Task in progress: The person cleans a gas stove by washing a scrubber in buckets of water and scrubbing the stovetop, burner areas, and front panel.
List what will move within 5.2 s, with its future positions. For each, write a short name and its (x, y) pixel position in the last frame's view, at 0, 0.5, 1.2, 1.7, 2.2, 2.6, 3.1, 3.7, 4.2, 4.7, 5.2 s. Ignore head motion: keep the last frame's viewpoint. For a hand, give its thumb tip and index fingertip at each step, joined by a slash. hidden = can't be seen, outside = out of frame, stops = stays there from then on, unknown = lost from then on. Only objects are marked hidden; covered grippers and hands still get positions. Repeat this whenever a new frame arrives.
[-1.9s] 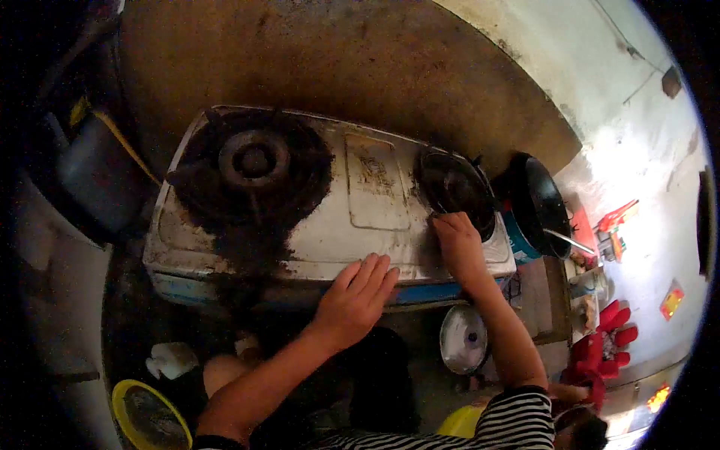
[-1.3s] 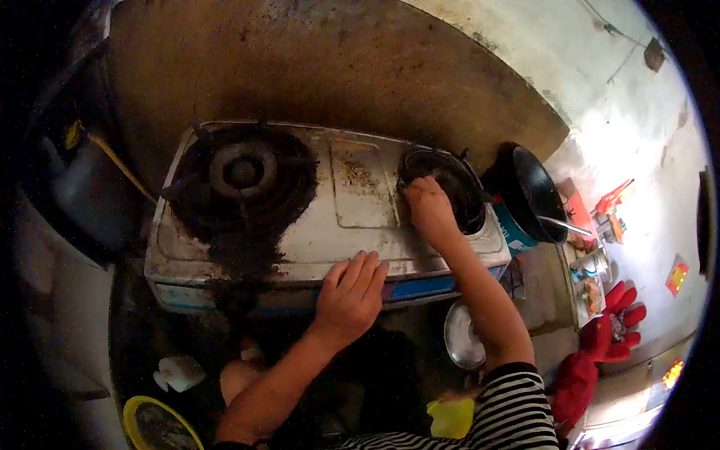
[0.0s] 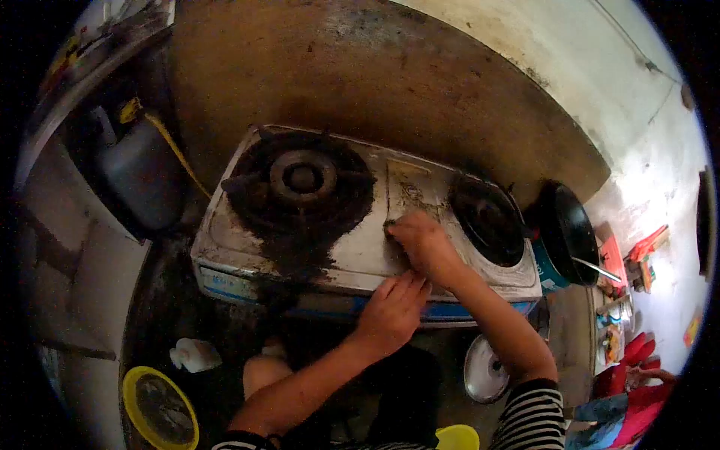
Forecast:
small dark scrubber: (389, 228) (391, 202) (391, 226) (389, 197) (393, 188) (390, 173) (393, 189) (390, 240) (392, 243) (419, 259) (438, 222)
left hand: (417, 309)/(428, 285) (412, 313)/(425, 288) (413, 314)/(425, 290) (412, 316)/(425, 290) (412, 315)/(425, 289) (410, 313)/(423, 291) (414, 312)/(424, 290) (412, 316)/(424, 296) stops
right hand: (405, 235)/(394, 225) (406, 214)/(395, 203) (408, 228)/(397, 220) (405, 210)/(395, 201) (405, 199)/(395, 188) (400, 179)/(393, 174) (403, 190)/(394, 183) (409, 257)/(393, 241) (410, 255)/(394, 240) (428, 276)/(419, 257) (451, 239)/(440, 226)

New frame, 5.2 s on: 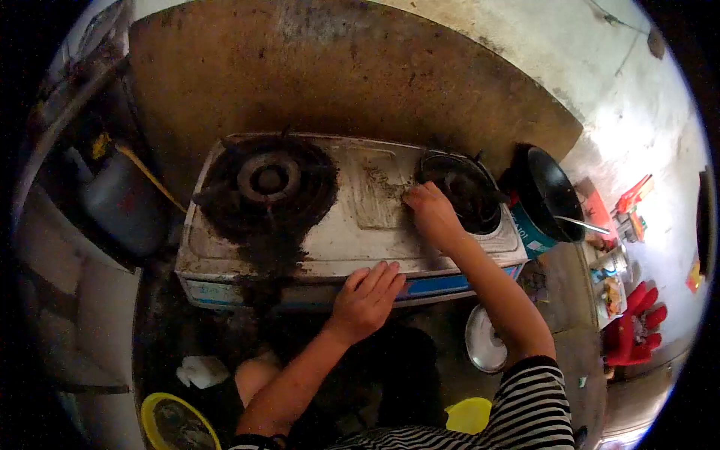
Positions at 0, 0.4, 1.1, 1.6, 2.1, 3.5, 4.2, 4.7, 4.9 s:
small dark scrubber: (406, 200) (403, 186) (405, 193) (395, 164) (375, 160) (339, 191) (336, 190) (334, 223) (351, 178)
right hand: (422, 215)/(409, 203) (416, 204)/(408, 196) (415, 204)/(409, 197) (401, 168)/(398, 163) (384, 161)/(378, 156) (361, 202)/(340, 189) (358, 203)/(336, 189) (332, 220)/(328, 213) (342, 190)/(340, 184)

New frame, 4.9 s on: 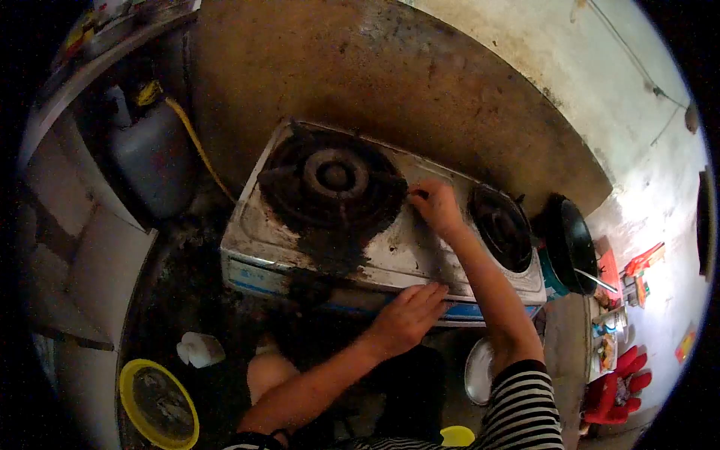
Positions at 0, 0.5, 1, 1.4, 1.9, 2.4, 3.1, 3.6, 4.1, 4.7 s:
small dark scrubber: (420, 196) (403, 228) (409, 203) (400, 233) (419, 195) (391, 246) (406, 218) (389, 242) (417, 205) (405, 267)
right hand: (408, 206)/(408, 199) (403, 219)/(402, 212) (409, 208)/(407, 203) (401, 223)/(399, 218) (412, 208)/(412, 201) (395, 236)/(392, 230) (398, 224)/(397, 220) (393, 229)/(392, 223) (405, 210)/(406, 206) (403, 273)/(400, 266)

